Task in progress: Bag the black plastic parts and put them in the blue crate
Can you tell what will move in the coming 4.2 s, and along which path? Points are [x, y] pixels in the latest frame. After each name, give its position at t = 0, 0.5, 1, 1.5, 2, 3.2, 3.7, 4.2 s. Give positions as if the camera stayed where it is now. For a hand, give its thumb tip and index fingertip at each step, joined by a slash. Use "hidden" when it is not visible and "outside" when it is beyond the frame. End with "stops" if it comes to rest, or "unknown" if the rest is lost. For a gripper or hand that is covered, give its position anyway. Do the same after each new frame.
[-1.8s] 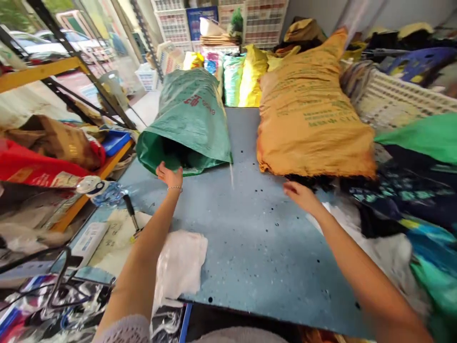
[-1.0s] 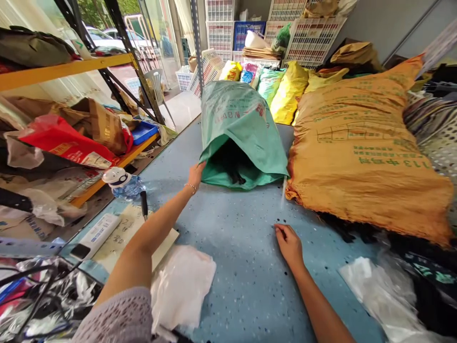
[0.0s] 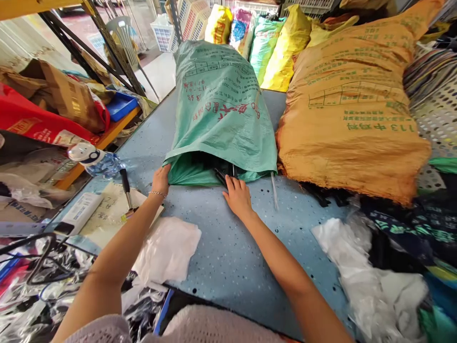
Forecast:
green woven sack: [220, 114] [218, 136] stops
black plastic part: [222, 177] [203, 254] [207, 275] [234, 294] stops
black plastic part: hidden hidden hidden [226, 184] [208, 260] [214, 276] stops
black plastic part: hidden hidden hidden hidden hidden [203, 230] [201, 230] [222, 254]
left hand: [171, 164]/[171, 170] [212, 230]/[207, 211] [213, 235]/[214, 230] [228, 241]/[223, 227] [211, 227]/[209, 209] [202, 223]/[206, 215] [198, 216]/[203, 214] [221, 244]/[214, 221]
right hand: [227, 190]/[225, 176] [220, 237]/[216, 228] [214, 276]/[221, 269] [229, 183]/[230, 187] [216, 220]/[218, 231] [204, 212]/[211, 215] [198, 265]/[212, 258] [210, 167]/[214, 171]

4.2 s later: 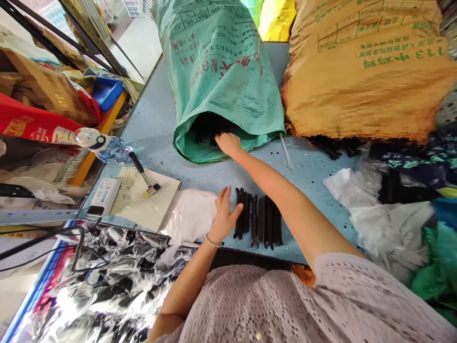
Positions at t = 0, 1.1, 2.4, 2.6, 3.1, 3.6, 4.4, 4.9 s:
black plastic part: [273, 221] [273, 221] [273, 221] [287, 225] [300, 215] stops
black plastic part: [258, 221] [258, 221] [258, 221] [268, 217] [284, 222] stops
black plastic part: hidden [229, 205] [255, 226] stops
black plastic part: hidden hidden [230, 213] [228, 215] [236, 265] [224, 195] [209, 222] [155, 321]
clear plastic bag: hidden hidden hidden hidden hidden [197, 213] [203, 218] [156, 325]
left hand: [241, 203]/[230, 186] [228, 194]/[225, 193] [231, 203]/[230, 203] [231, 200]/[231, 207] [241, 237]/[249, 255] [198, 212]/[193, 212] [202, 250]/[216, 237] [172, 320]/[162, 327]
right hand: [217, 136]/[221, 141] [228, 163]/[229, 161] [249, 227]/[249, 230] [271, 225]/[268, 211] [262, 243]/[248, 234] [226, 211]/[221, 212] [214, 227]/[216, 239] [242, 228]/[241, 224]

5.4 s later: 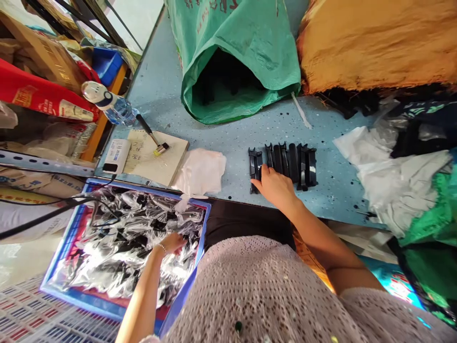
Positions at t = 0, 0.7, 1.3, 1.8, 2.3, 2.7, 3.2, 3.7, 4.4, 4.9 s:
black plastic part: [276, 162] [276, 162] [276, 162] [276, 162] [267, 170] [237, 157] [218, 158] [223, 173] [228, 170] [185, 252]
black plastic part: [256, 169] [212, 156] [212, 179] [200, 242] hidden hidden hidden hidden hidden hidden
clear plastic bag: hidden [199, 170] [203, 172] [193, 249] hidden hidden hidden hidden hidden hidden
clear plastic bag: hidden hidden hidden hidden hidden [204, 168] [199, 169] [208, 166] [219, 168] [181, 256]
left hand: [198, 232]/[191, 240] [197, 172]/[200, 170] [191, 180]/[195, 163] [201, 237]/[203, 237] [200, 236]/[193, 240] [213, 168]/[213, 171] [190, 174]/[198, 164] [211, 188]/[219, 171] [224, 202]/[236, 193] [184, 250]/[184, 258]
right hand: [253, 179]/[261, 168] [216, 168]/[213, 167] [219, 185]/[212, 187] [241, 189]/[233, 186] [270, 160]/[263, 158] [247, 166]/[242, 163] [223, 166]/[220, 168] [228, 178]/[221, 177] [235, 177]/[230, 175] [242, 198]/[231, 192]

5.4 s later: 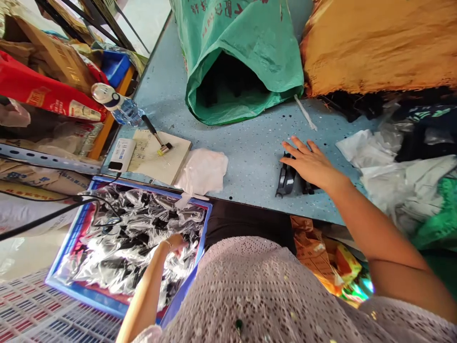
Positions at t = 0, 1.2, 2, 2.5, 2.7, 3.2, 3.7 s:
black plastic part: [308, 176] [308, 176] [308, 176] [304, 168] [272, 165] [223, 149] [214, 179]
black plastic part: [286, 176] [223, 172] [183, 236] hidden hidden hidden hidden
clear plastic bag: hidden [203, 170] [181, 242] hidden hidden hidden hidden
left hand: [202, 228]/[193, 234] [192, 172]/[199, 157] [190, 239]/[190, 237] [194, 230]/[183, 241] [207, 189]/[205, 194] [203, 171]/[205, 169] [194, 176]/[197, 156]
right hand: [290, 165]/[278, 162] [235, 182]/[233, 172] [265, 183]/[255, 176] [309, 176]/[307, 175] [276, 173]/[270, 170] [225, 159]/[222, 163] [227, 183]/[219, 187]

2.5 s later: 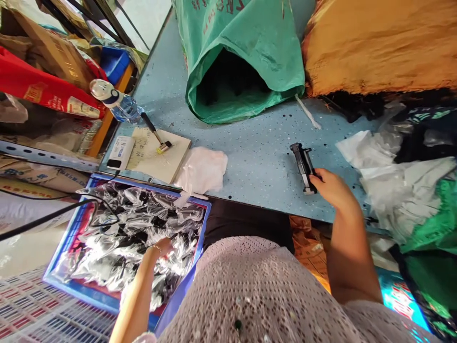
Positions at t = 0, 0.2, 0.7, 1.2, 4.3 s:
black plastic part: [303, 168] [271, 165] [222, 147] [211, 177] hidden
left hand: [192, 228]/[181, 239] [206, 187]/[204, 192] [203, 170]/[204, 167] [193, 174]/[197, 154] [137, 211]/[132, 209]
right hand: [308, 177]/[306, 175] [275, 173]/[270, 170] [224, 158]/[221, 161] [226, 182]/[219, 185] [221, 191]/[221, 188]

